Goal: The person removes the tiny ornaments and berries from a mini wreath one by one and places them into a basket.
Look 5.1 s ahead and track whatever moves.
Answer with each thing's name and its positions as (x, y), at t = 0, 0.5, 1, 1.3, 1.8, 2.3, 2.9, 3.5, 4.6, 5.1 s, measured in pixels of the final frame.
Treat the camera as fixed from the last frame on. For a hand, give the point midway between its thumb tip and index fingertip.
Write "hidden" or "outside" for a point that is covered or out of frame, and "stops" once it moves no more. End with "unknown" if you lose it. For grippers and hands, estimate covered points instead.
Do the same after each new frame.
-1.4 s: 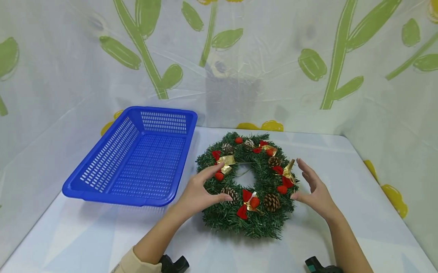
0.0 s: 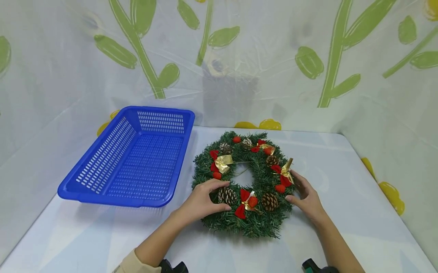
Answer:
large white-tipped pine cone: (227, 196) (226, 197) (226, 195) (223, 189) (220, 185) (213, 177) (201, 169) (186, 161) (157, 142) (159, 124)
left hand: (229, 197) (230, 198) (230, 196) (226, 191) (223, 187) (215, 176) (202, 168) (188, 162) (159, 140) (160, 123)

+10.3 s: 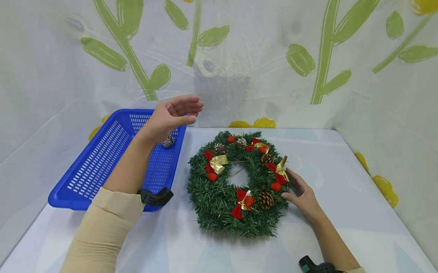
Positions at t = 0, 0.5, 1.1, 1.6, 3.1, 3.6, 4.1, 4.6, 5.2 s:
red berry ornament: (212, 177) (212, 177) (212, 177) (212, 177) (209, 177) (209, 174) (211, 173) (210, 169) (205, 157)
left hand: (196, 109) (196, 133) (205, 155) (215, 167) (212, 175) (212, 172) (213, 172) (212, 169) (208, 157)

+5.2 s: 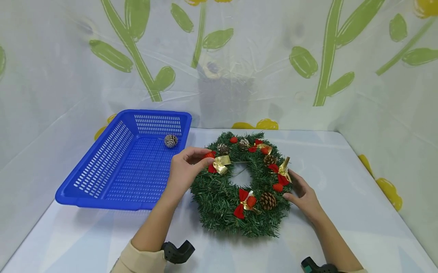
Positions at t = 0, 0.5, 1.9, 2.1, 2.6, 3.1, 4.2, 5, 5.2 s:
red berry ornament: (209, 156) (206, 148) (183, 132) (177, 130) (164, 127) (157, 126) (157, 142) stops
left hand: (211, 157) (208, 148) (182, 133) (177, 131) (164, 127) (156, 125) (155, 143) (150, 129) (152, 125)

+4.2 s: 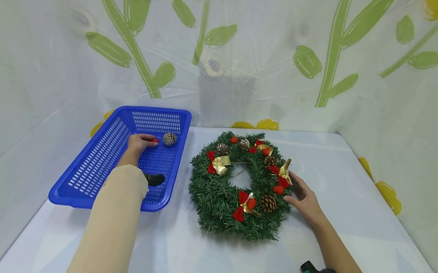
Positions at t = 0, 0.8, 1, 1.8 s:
left hand: (153, 141) (148, 127) (150, 122) (166, 109)

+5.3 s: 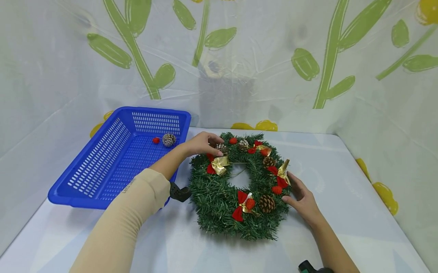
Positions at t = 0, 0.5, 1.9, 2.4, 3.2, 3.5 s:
small white-tipped pine cone: (221, 149) (222, 148) (221, 147) (221, 146) (218, 132) (215, 125)
left hand: (221, 149) (223, 150) (220, 148) (219, 145) (215, 130) (211, 123)

